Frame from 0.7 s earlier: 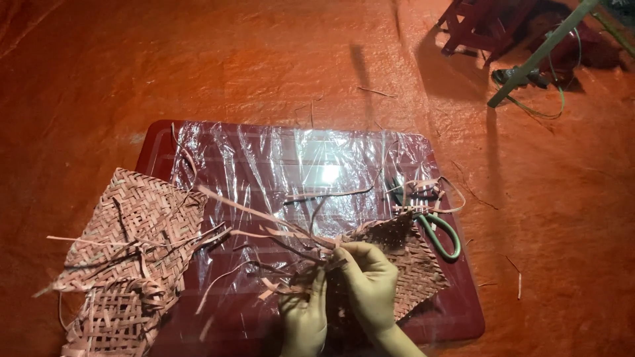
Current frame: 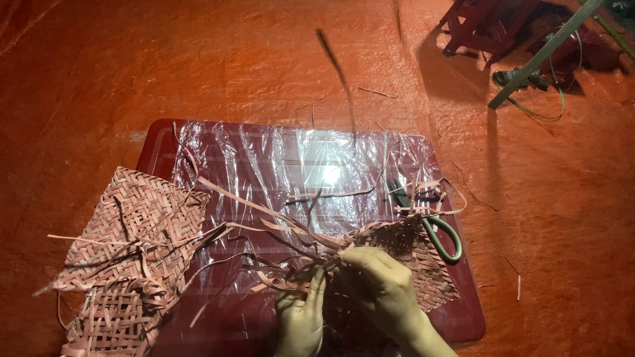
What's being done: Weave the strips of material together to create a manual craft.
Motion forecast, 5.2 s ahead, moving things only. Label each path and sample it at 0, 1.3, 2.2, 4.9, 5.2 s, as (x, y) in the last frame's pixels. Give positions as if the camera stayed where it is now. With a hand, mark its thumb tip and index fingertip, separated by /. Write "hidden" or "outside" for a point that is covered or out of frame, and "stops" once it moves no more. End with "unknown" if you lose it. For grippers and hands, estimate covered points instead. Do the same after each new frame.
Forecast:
partly woven pink mat with loose strips: (385, 273) (374, 298) (369, 305) (369, 259) (371, 259)
left hand: (323, 280)/(325, 269) (318, 278)/(310, 315) (325, 283)/(318, 318) (324, 287)/(314, 276) (325, 286)/(313, 277)
right hand: (340, 273)/(341, 255) (356, 268)/(351, 265) (348, 298)/(350, 291) (333, 291)/(334, 284) (334, 288)/(348, 283)

